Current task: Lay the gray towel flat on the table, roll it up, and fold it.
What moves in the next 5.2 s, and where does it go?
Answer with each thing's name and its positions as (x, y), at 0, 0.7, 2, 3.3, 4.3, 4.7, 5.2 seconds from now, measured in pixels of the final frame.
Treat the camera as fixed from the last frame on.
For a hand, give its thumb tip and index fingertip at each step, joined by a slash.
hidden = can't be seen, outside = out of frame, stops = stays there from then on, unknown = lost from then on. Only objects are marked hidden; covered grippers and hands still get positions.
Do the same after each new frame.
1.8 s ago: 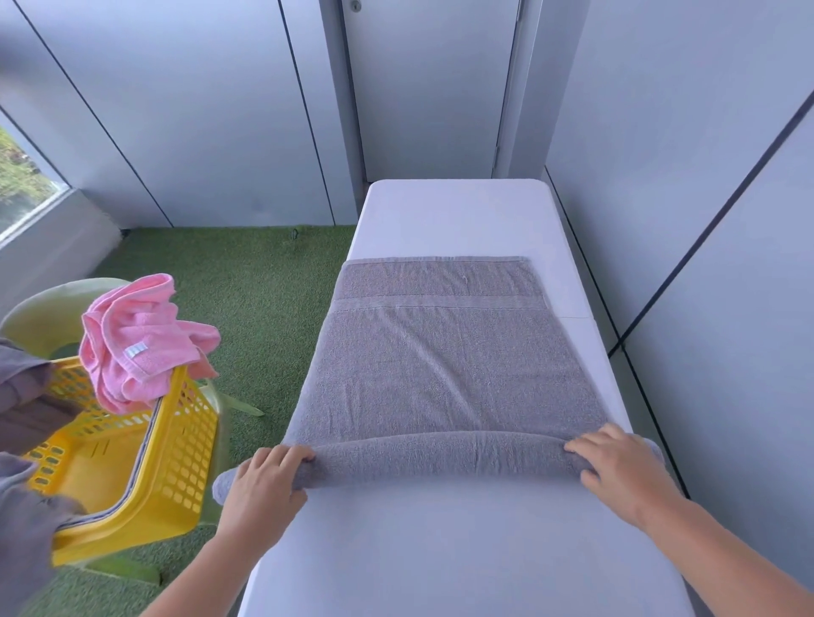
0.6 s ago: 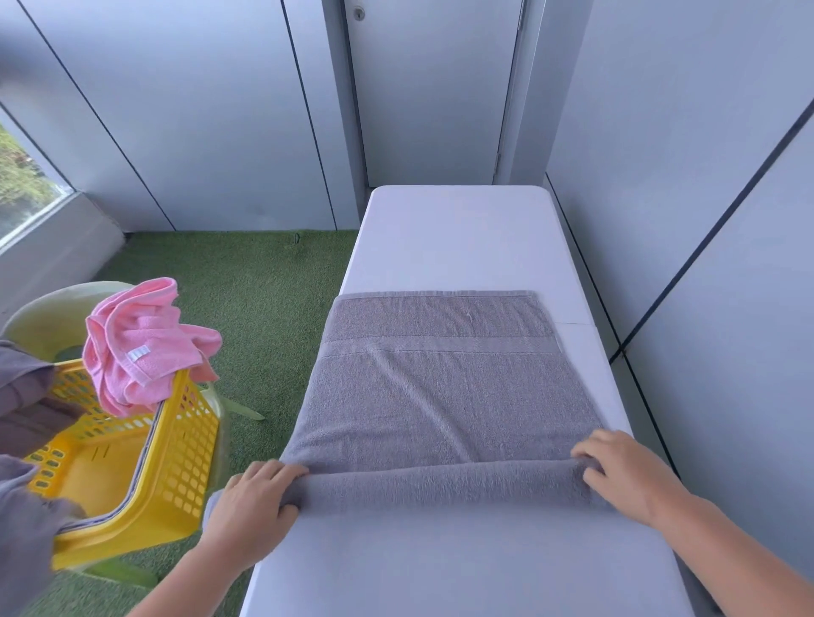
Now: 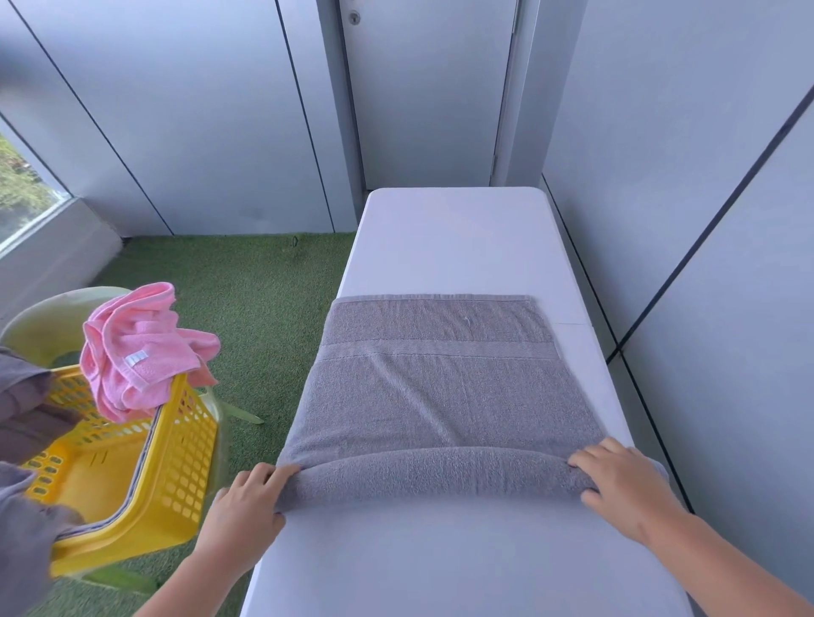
gray towel: (440, 410) (439, 428) (436, 440) (431, 442) (431, 450) (430, 447) (428, 466)
left hand: (273, 533)/(293, 481) (306, 533)/(313, 492) (286, 491)/(294, 480) (304, 530)/(309, 479) (302, 508)/(306, 478) (286, 477)/(295, 457) (295, 491)/(302, 480)
right hand: (595, 510)/(577, 482) (582, 520)/(565, 482) (578, 487)/(562, 470) (589, 525)/(564, 478) (556, 476)/(557, 471) (560, 460)/(552, 454) (559, 471)/(545, 461)

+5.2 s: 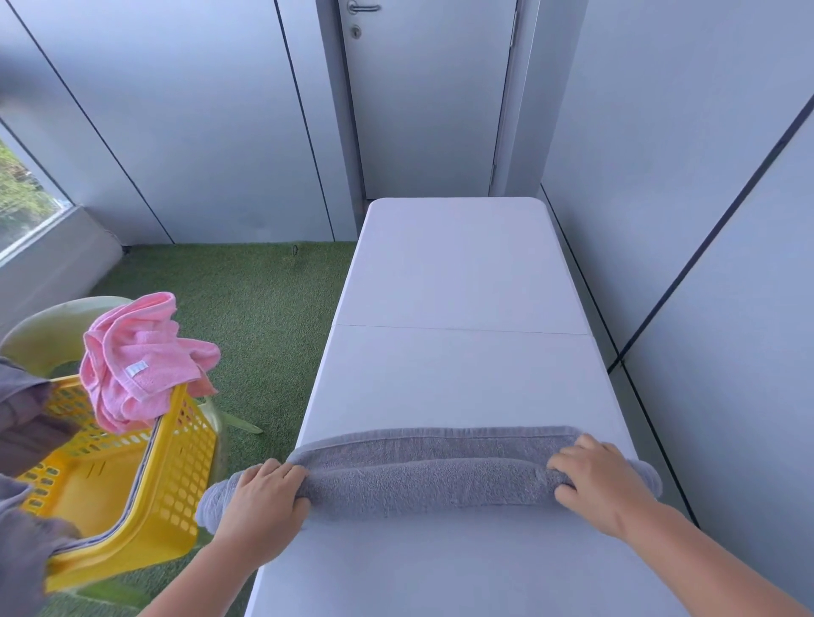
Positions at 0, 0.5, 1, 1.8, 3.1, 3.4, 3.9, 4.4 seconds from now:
gray towel: (430, 478) (430, 477) (436, 496) (437, 501) (455, 408) (461, 381) (475, 447) (466, 478)
left hand: (296, 504)/(303, 493) (321, 528)/(323, 477) (311, 504)/(308, 474) (327, 557)/(344, 489) (328, 442)/(324, 397) (384, 479)/(357, 436) (441, 548)/(487, 513) (466, 520)/(467, 425)
right hand: (562, 484)/(548, 473) (548, 527)/(540, 484) (568, 484)/(559, 476) (513, 558)/(495, 505) (585, 453)/(595, 421) (533, 475)/(558, 476) (461, 504)/(516, 428) (485, 531)/(476, 432)

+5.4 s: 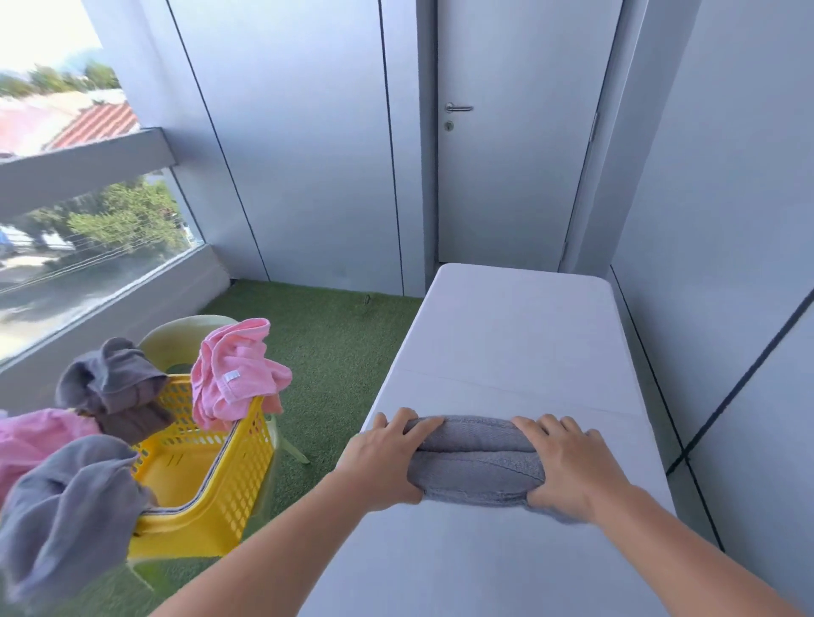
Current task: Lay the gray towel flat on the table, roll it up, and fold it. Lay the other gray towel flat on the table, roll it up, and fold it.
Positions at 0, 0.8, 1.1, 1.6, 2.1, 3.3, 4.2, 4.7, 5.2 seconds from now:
gray towel: (473, 461) (279, 465) (141, 523) (10, 532) (78, 422) (185, 457) (225, 490) (207, 466) (219, 458)
left hand: (421, 495)/(441, 418) (205, 555)/(201, 441) outside/(9, 521) outside outside (142, 443)/(172, 413) (219, 451)/(218, 457) (160, 433)/(176, 432) (80, 407)/(91, 412)
right hand: (529, 495)/(515, 416) (334, 490)/(304, 401) (194, 547)/(161, 447) (40, 554)/(20, 456) (88, 433)/(91, 367) (153, 471)/(207, 446) (185, 492)/(252, 468) (166, 467)/(215, 459) (103, 419)/(154, 400)

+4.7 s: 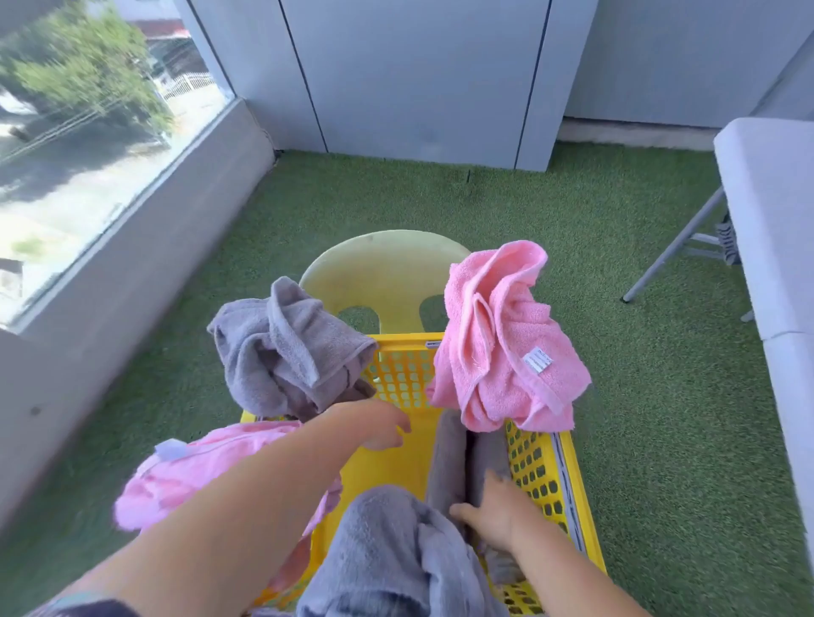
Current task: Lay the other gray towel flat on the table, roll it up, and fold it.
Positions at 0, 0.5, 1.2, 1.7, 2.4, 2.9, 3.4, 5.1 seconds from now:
gray towel: (466, 471) (481, 464) stops
gray towel: (392, 560) (392, 560) (401, 565) (479, 522) outside outside outside outside
left hand: (399, 436)/(407, 425) (358, 471)/(355, 459) outside/(350, 588) outside/(475, 544) unknown
right hand: (449, 502)/(490, 470) (420, 499)/(453, 429) outside/(412, 590) outside/(523, 562) unknown

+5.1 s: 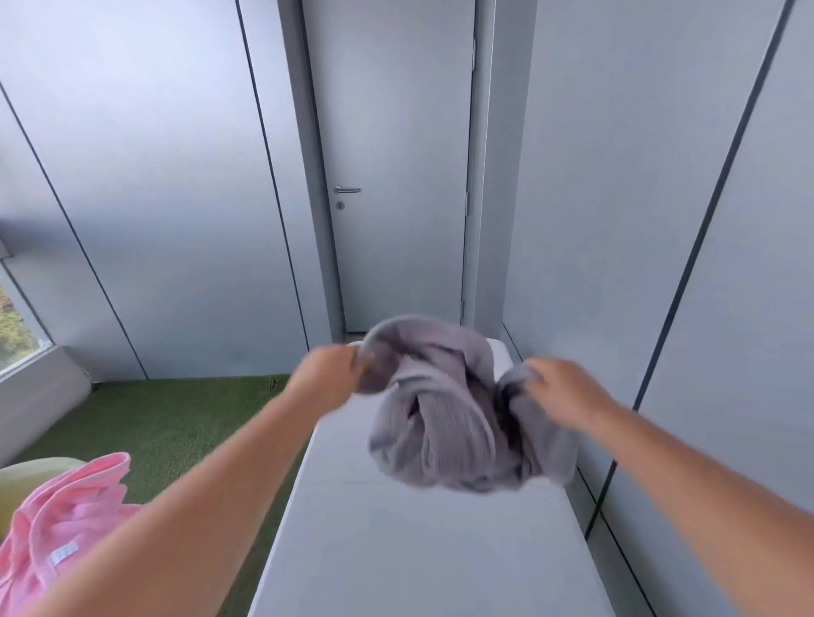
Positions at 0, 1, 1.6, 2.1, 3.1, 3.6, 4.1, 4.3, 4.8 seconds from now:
gray towel: (452, 407) (431, 461) (431, 561) (434, 590) (439, 571) stops
left hand: (339, 334)/(330, 333) outside/(199, 611) outside outside outside outside (421, 598)/(421, 559) (325, 579)/(320, 542) (418, 542)/(417, 509)
right hand: (552, 364)/(555, 370) outside/(606, 608) outside outside outside outside outside/(438, 571) (524, 605)/(529, 565) (425, 566)/(430, 522)

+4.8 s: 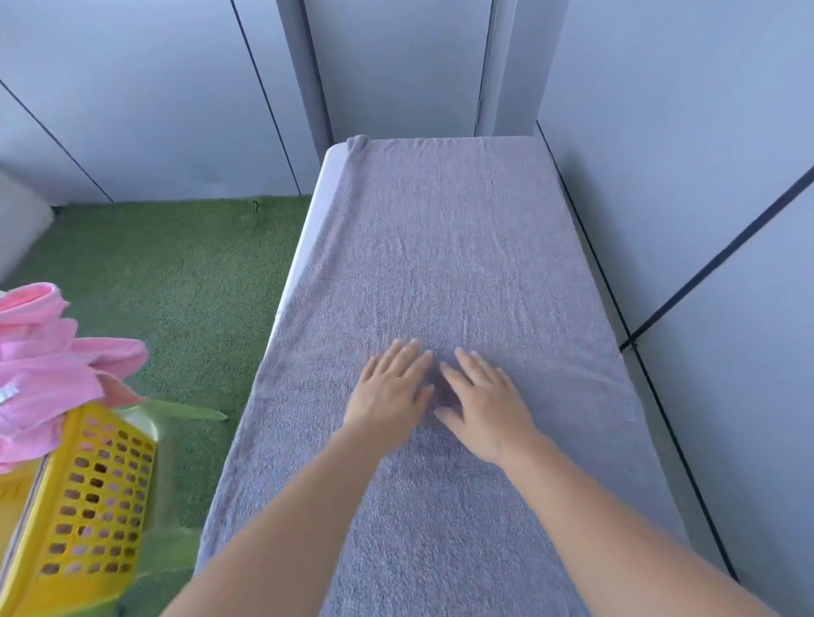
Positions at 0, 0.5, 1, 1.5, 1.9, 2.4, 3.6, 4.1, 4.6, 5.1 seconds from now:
gray towel: (443, 369) (443, 369) (443, 369) (443, 369) (443, 369) (445, 549) (447, 503) (451, 502) (448, 471) (445, 500)
left hand: (431, 383)/(429, 346) (306, 376)/(295, 343) (309, 519)/(305, 473) outside outside outside outside outside outside outside
right hand: (439, 407)/(445, 360) (555, 393)/(574, 355) (590, 535)/(587, 481) outside outside outside outside outside outside outside

